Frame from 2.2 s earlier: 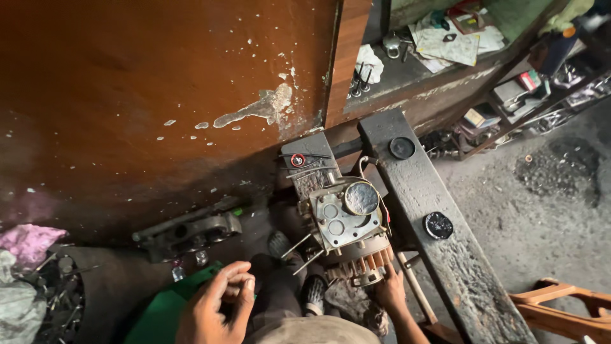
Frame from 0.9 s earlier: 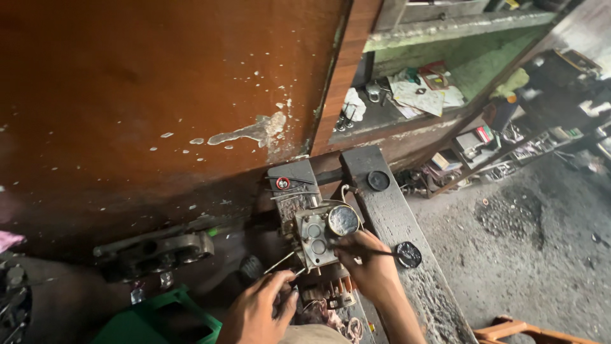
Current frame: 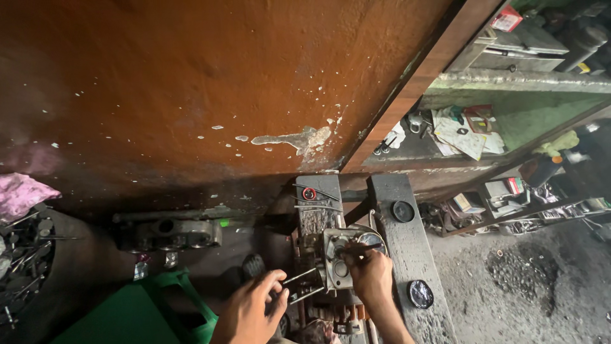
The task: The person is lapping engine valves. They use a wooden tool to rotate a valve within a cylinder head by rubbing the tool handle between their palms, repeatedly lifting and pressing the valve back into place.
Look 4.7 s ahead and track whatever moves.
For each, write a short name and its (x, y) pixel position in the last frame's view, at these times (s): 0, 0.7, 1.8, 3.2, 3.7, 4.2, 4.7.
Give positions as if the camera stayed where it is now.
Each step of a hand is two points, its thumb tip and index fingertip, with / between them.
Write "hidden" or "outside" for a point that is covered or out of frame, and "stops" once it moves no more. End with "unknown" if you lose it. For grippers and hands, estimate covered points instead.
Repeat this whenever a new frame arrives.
wooden valve lapping stick: (361, 247) (363, 244) (373, 232) (382, 228) (511, 248) (397, 312) outside
steel engine valve: (339, 248) (339, 248) hidden hidden (377, 236) (329, 318) (241, 303)
left hand: (286, 293)/(283, 272) (291, 294)/(288, 274) (361, 239)/(355, 224) (376, 284)/(360, 253) (305, 293)/(303, 277) (319, 318)/(323, 314) (229, 278)/(237, 279)
right hand: (346, 256)/(346, 249) (342, 252)/(347, 247) (391, 229)/(382, 221) (427, 210)/(420, 196) (517, 242)/(491, 252) (381, 301)/(367, 303) outside

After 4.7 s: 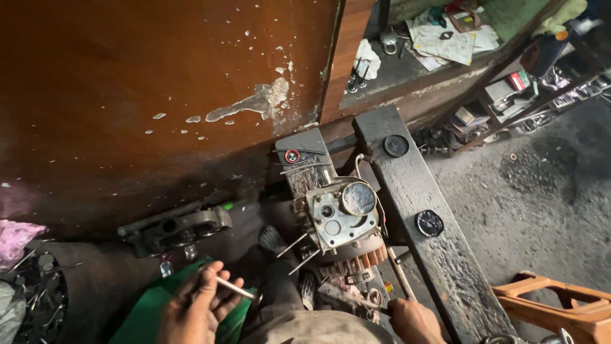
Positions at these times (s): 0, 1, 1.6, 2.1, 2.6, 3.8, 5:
steel engine valve: (237, 289) (245, 306) (245, 303) (246, 303) (244, 288) (235, 244) (266, 226)
left hand: (207, 272)/(218, 271) (229, 290)/(233, 290) (245, 291)/(238, 291) (245, 288)/(238, 294) (242, 276)/(236, 281) (236, 232)/(230, 239) (254, 216)/(260, 215)
right hand: (395, 311)/(390, 313) (358, 308)/(354, 291) (389, 250)/(396, 239) (337, 226)/(349, 189) (329, 226)/(340, 194) (336, 232)/(344, 205) (344, 218)/(353, 191)

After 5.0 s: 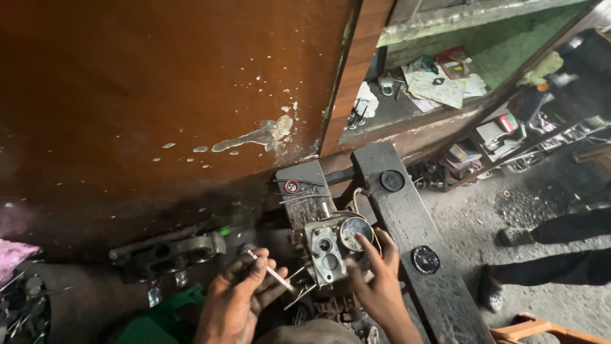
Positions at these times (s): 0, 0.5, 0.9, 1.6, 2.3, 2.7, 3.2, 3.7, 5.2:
steel engine valve: (271, 271) (311, 292) (301, 312) (307, 335) outside (283, 337) (281, 341) (287, 321) (260, 275)
left hand: (260, 260)/(264, 258) (311, 292)/(315, 270) (305, 316)/(307, 300) (309, 340)/(313, 319) outside/(309, 334) (300, 342)/(297, 330) outside/(286, 335) (293, 331)/(290, 317) (270, 274)/(261, 265)
right hand: (350, 264)/(359, 235) (347, 305)/(322, 270) (327, 299)/(290, 289) (356, 301)/(321, 293) (358, 294)/(348, 297) (346, 277)/(319, 280) (338, 271)/(314, 273) (347, 258)/(326, 262) (313, 297)/(322, 252)

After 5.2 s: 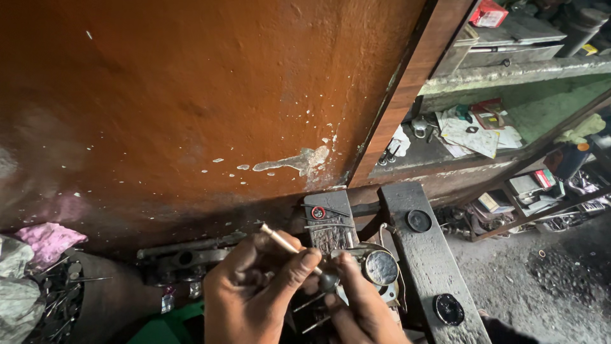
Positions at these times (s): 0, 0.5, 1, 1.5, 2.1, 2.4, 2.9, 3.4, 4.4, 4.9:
steel engine valve: (299, 255) (306, 221) (308, 230) (300, 239) (307, 246) (309, 249) (309, 252) (308, 251) (313, 254) (309, 248)
left hand: (307, 255)/(300, 249) (316, 220)/(311, 219) (318, 230)/(312, 235) (307, 232)/(302, 230) (312, 250)/(312, 239) (313, 255)/(313, 245) (314, 256)/(314, 250) (315, 254)/(312, 248) (321, 255)/(317, 256) (315, 249)/(310, 249)
right hand: (333, 300)/(345, 258) (330, 284)/(327, 228) (323, 289)/(333, 242) (326, 291)/(323, 249) (322, 306)/(334, 255) (327, 304)/(332, 256) (324, 308)/(336, 263) (335, 304)/(338, 267) (331, 303)/(341, 261) (349, 302)/(333, 265)

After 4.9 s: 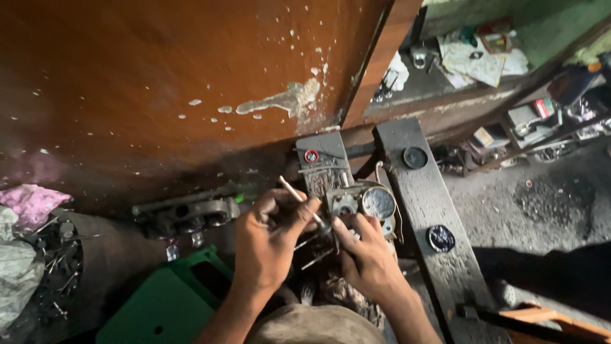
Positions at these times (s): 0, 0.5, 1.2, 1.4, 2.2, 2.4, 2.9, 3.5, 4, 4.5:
steel engine valve: (305, 204) (308, 201) (280, 192) (277, 194) (269, 184) (256, 185) (236, 196) (232, 195) (229, 191) (253, 164)
left hand: (312, 205)/(307, 205) (316, 201)/(312, 202) (289, 191)/(282, 200) (285, 191)/(279, 198) (276, 181)/(272, 187) (263, 182)/(259, 189) (242, 188)/(243, 191) (237, 187)/(237, 191) (233, 185)/(229, 197) (257, 161)/(251, 158)
right hand: (349, 255)/(332, 220) (335, 255)/(329, 218) (371, 290)/(370, 244) (371, 297)/(379, 249) (360, 178)/(337, 152) (334, 166)/(320, 156) (339, 175)/(318, 164) (335, 177)/(316, 164) (337, 172)/(318, 159) (348, 210)/(329, 152)

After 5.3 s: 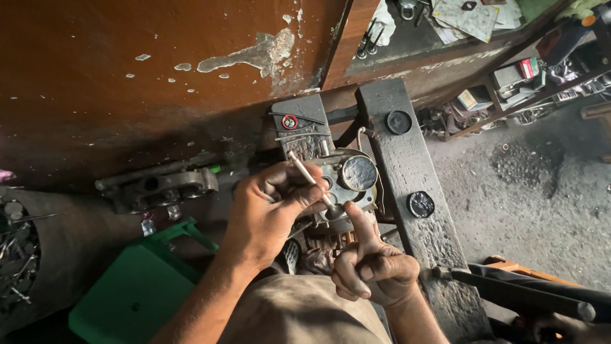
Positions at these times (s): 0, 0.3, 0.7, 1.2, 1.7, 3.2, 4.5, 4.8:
steel engine valve: (312, 182) (307, 185) (304, 181) (295, 183) (292, 180) (282, 187) (275, 174) (273, 174)
left hand: (318, 189)/(321, 175) (312, 189)/(317, 178) (311, 187)/(309, 182) (299, 185)/(304, 177) (298, 185)/(294, 180) (291, 186)/(285, 186) (279, 173)/(278, 168) (275, 175)/(275, 167)
right hand: (376, 275)/(346, 203) (374, 269)/(341, 203) (368, 265)/(335, 202) (359, 257)/(326, 199) (351, 254)/(321, 199) (346, 256)/(315, 200) (326, 232)/(302, 185) (325, 233)/(300, 185)

